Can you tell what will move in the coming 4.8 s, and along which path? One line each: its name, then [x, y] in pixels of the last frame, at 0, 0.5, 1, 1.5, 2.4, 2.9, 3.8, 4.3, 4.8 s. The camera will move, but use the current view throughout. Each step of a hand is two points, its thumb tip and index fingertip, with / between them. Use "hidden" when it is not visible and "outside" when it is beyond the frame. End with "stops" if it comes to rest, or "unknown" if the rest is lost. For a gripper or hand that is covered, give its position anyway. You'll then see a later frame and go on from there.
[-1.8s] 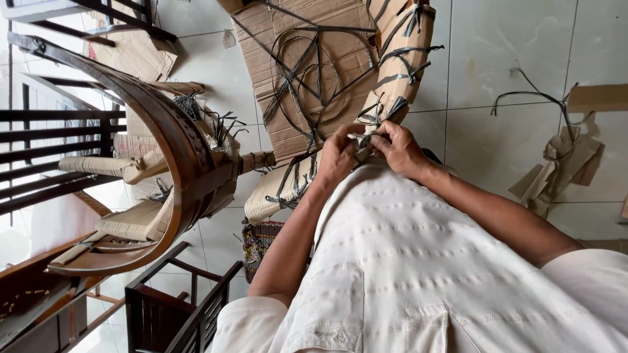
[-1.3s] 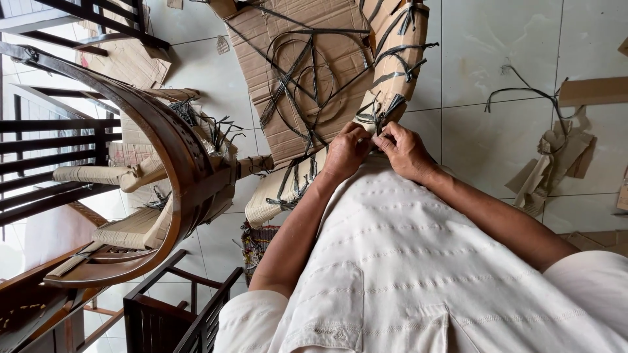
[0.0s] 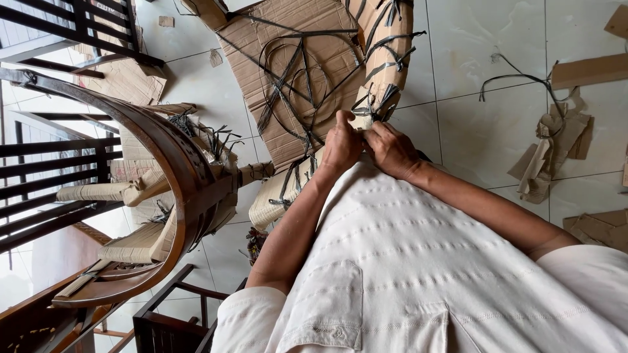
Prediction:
short black plastic tie strap: [361, 135] [361, 135] [361, 138] [376, 140] [359, 128] [360, 124] [368, 127] [365, 136] [365, 137]
left hand: [363, 141]/[352, 120] [362, 148]/[360, 141] [346, 135]/[344, 139] [368, 126]/[372, 128] [368, 139]/[367, 137] [363, 128]/[357, 121] [364, 138]/[364, 121] [359, 138]/[357, 131] [359, 139]/[355, 138]
right hand: [365, 143]/[367, 138] [368, 132]/[366, 136] [384, 137]/[383, 140] [402, 146]/[401, 151] [368, 125]/[364, 128] [367, 132]/[367, 129] [371, 131]/[368, 130] [367, 136]/[367, 139] [368, 135]/[366, 138]

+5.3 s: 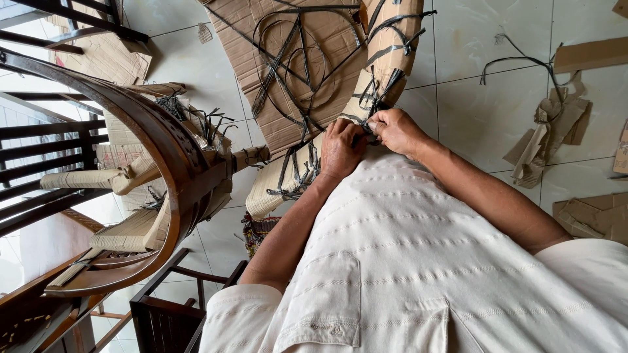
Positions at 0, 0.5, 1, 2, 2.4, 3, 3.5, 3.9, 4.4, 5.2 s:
short black plastic tie strap: [365, 126] [364, 127] [367, 126] [361, 107] [361, 107] [361, 107] [361, 107] [361, 107] [361, 107] hidden
long black plastic tie strap: [305, 72] [305, 72] [305, 72] [305, 72] [305, 72] [305, 72] [305, 72] [315, 86] [274, 90] [227, 290]
left hand: [366, 139]/[360, 135] [362, 134]/[359, 131] [361, 135]/[360, 135] [306, 170]/[302, 168] [292, 159]/[293, 156] [292, 148]/[286, 151] [286, 145]/[283, 152] [284, 146]/[281, 153] [288, 149]/[283, 157] [212, 282]/[226, 262]
right hand: [370, 124]/[367, 126] [368, 125]/[367, 126] [375, 121]/[376, 124] [430, 172]/[430, 174] [366, 154]/[367, 158] [328, 90]/[328, 90] [330, 106]/[323, 102] [325, 98]/[327, 97] [281, 89]/[277, 80] [246, 274]/[242, 269]

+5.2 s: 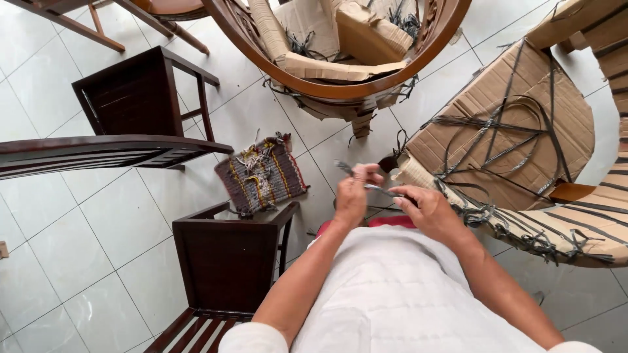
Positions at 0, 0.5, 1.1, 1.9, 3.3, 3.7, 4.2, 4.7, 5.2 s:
long black plastic tie strap: [381, 189] [426, 180] [347, 49] [337, 28] [238, 9] [231, 12] [272, 15] [280, 52] [271, 45]
long folded cardboard sheet: [378, 41] [378, 41] [368, 24] [369, 13] [321, 9] [314, 8] [330, 17] outside outside
left hand: [361, 164]/[381, 168] [251, 159]/[268, 151] [252, 77]/[258, 78] [271, 8]/[252, 9] outside/[208, 11] outside [226, 0]/outside outside outside
right hand: [396, 200]/[390, 191] [424, 127]/[413, 142] [330, 61]/[334, 45] [342, 45]/[335, 37] [253, 60]/[260, 42] [242, 49]/[249, 32] [260, 21]/[265, 21] [253, 14]/[268, 25] [270, 25]/[277, 24]

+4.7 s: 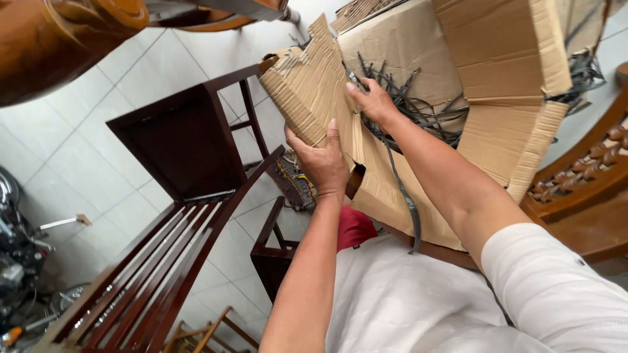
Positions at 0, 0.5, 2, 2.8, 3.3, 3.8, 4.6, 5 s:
long black plastic tie strap: [394, 167] [389, 174] [400, 176] [429, 210] [409, 193] [403, 178] [397, 173] [502, 145]
long folded cardboard sheet: [496, 157] [496, 154] [508, 159] [511, 160] [493, 170] [499, 170] [504, 162] [513, 172]
left hand: [333, 121]/[289, 121] [336, 120]/[289, 120] [339, 123]/[288, 120] [338, 127]/[286, 123] [335, 134]/[283, 126] [340, 129]/[289, 124] [333, 136]/[286, 125] [329, 136]/[286, 129]
right hand: [348, 84]/[361, 79] [374, 108]/[380, 95] [402, 93]/[401, 102] [385, 141]/[390, 154] [377, 139]/[375, 124] [387, 100]/[376, 112] [363, 121]/[368, 129] [525, 117]/[548, 106]

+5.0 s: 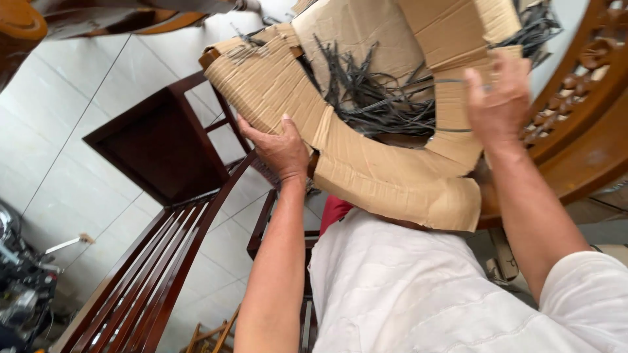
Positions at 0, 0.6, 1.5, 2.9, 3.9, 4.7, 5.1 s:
long black plastic tie strap: [453, 103] [495, 146] [543, 201] [581, 204] [585, 195] [568, 186] [577, 191]
long folded cardboard sheet: [461, 127] [496, 160] [527, 212] [600, 219] [516, 186] [519, 190] [531, 199]
left hand: [283, 117]/[237, 115] [303, 116]/[283, 81] [415, 199]/[418, 151] outside [465, 149]/[442, 142] [478, 134]/[446, 130] [497, 134]/[463, 136]
right hand: [471, 71]/[490, 56] [503, 130]/[513, 141] [588, 202]/[584, 207] [613, 213]/[596, 204] [584, 228]/[578, 227] [578, 229]/[581, 203] [587, 238]/[587, 216]

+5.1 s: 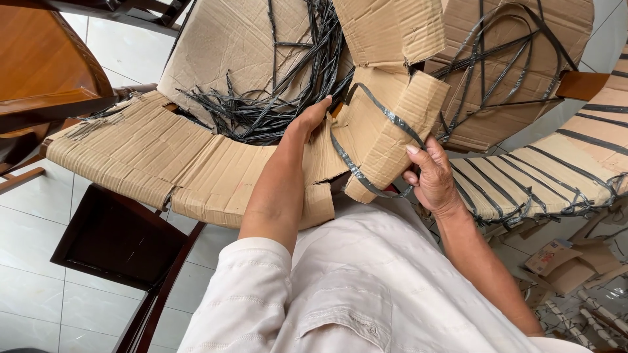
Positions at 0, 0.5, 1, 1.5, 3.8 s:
long black plastic tie strap: [381, 111] [380, 108] [378, 110] [378, 97] [551, 110]
long folded cardboard sheet: [381, 135] [379, 132] [375, 133] [362, 122] [373, 125]
left hand: [333, 96]/[324, 110] [331, 101]/[336, 113] [328, 78]/[340, 108] [292, 83]/[300, 77] [355, 104]/[344, 116]
right hand: [410, 147]/[406, 127] [410, 142]/[405, 123] [406, 143]/[401, 125] [406, 139]/[400, 124] outside

